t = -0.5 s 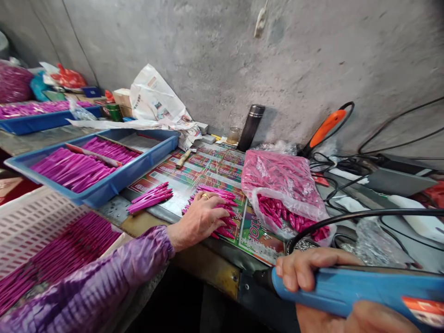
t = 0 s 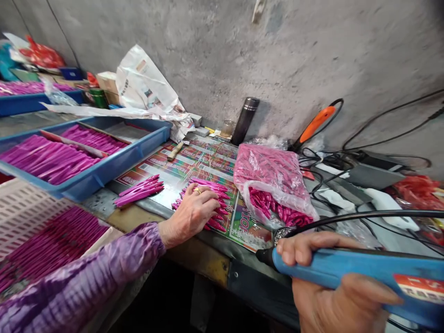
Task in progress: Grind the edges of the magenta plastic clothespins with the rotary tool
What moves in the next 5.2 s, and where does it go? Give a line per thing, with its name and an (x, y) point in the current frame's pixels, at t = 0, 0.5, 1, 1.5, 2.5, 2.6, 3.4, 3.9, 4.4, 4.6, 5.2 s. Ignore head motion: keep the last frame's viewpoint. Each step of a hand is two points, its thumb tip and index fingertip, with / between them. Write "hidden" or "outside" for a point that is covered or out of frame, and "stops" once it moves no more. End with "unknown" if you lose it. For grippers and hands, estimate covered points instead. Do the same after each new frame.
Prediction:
blue rotary tool: (361, 272) (356, 251) (363, 253) (366, 259) (400, 285) (404, 285) (394, 291) (394, 290) (393, 294) (392, 296) (391, 291)
magenta plastic clothespin: (203, 216) (211, 212) (213, 235) (232, 253) (241, 252) (241, 252) (243, 258) (243, 261) stops
left hand: (218, 209)/(219, 209) (221, 212)/(221, 211) (222, 237)/(225, 235) (238, 251)/(238, 260) (236, 246)/(246, 246) (237, 246)/(247, 246) (243, 262)/(243, 262) (239, 265)/(244, 261) (240, 264)/(242, 267) (237, 263)/(240, 269) (238, 263)/(245, 260)
right hand: (390, 282)/(312, 248) (331, 233)/(309, 226) (347, 236)/(315, 227) (387, 254)/(316, 234) unknown

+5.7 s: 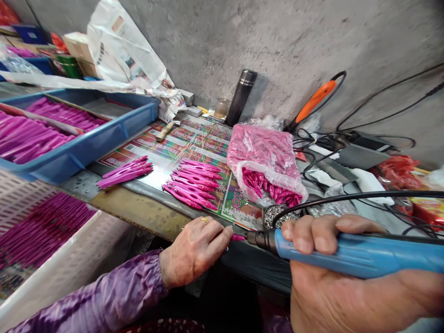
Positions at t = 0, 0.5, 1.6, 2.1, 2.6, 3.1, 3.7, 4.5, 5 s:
blue rotary tool: (368, 256) (368, 257) (372, 270) (333, 292) (273, 295) (257, 285) (264, 284) (244, 275) (233, 262)
magenta plastic clothespin: (232, 237) (232, 236) (230, 232) (186, 245) (180, 277) (185, 269) (188, 266) (190, 262) (193, 259)
left hand: (225, 237)/(233, 233) (226, 237)/(232, 233) (226, 232)/(228, 234) (199, 246)/(197, 252) (200, 261)/(195, 263) (204, 257)/(197, 264) (206, 251)/(196, 262) stops

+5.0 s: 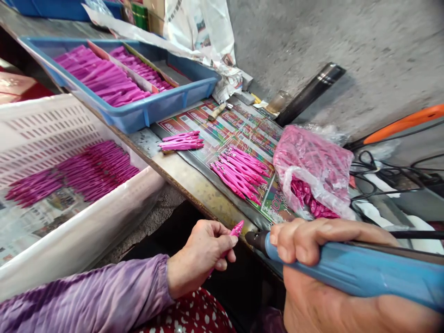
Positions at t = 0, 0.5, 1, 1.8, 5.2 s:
blue rotary tool: (361, 273) (348, 269) (332, 262) hidden hidden
left hand: (240, 238)/(234, 244) (237, 236)/(233, 243) (236, 238)/(232, 245) (228, 234)/(226, 240) unknown
right hand: (432, 306)/(322, 247) (373, 259)/(329, 235) (368, 249)/(326, 238) unknown

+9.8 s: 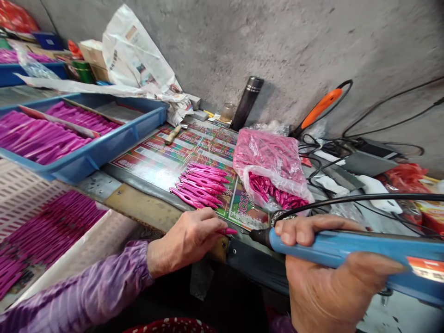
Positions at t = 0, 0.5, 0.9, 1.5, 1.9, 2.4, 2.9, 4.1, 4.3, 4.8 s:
blue rotary tool: (361, 254) (346, 255) (337, 252) (347, 253) (349, 258) (355, 264) (350, 265) (362, 277) (373, 295) (349, 322)
magenta plastic clothespin: (219, 231) (225, 235) (224, 235) (226, 235) (227, 235) (227, 234) (227, 234) (225, 232) (224, 233) (197, 251)
left hand: (222, 229)/(226, 232) (224, 235)/(220, 243) (221, 238)/(217, 246) (222, 236)/(232, 230) (223, 237)/(229, 233) (221, 235)/(229, 232) (221, 237)/(228, 233) (222, 236)/(229, 232) (222, 235)/(226, 233) (212, 253)/(209, 254)
right hand: (423, 267)/(315, 233) (441, 258)/(328, 239) outside/(316, 236) unknown

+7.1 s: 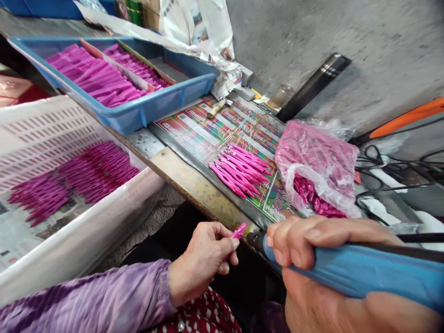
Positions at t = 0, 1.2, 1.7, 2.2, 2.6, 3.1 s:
blue rotary tool: hidden (336, 248) (392, 292) hidden outside outside
magenta plastic clothespin: (232, 239) (232, 237) (232, 239) (208, 187) (181, 141) (176, 144)
left hand: (240, 240)/(236, 243) (237, 238)/(236, 243) (241, 238)/(234, 242) (213, 187)/(211, 193) (191, 145)/(193, 148) (231, 186)/(229, 190)

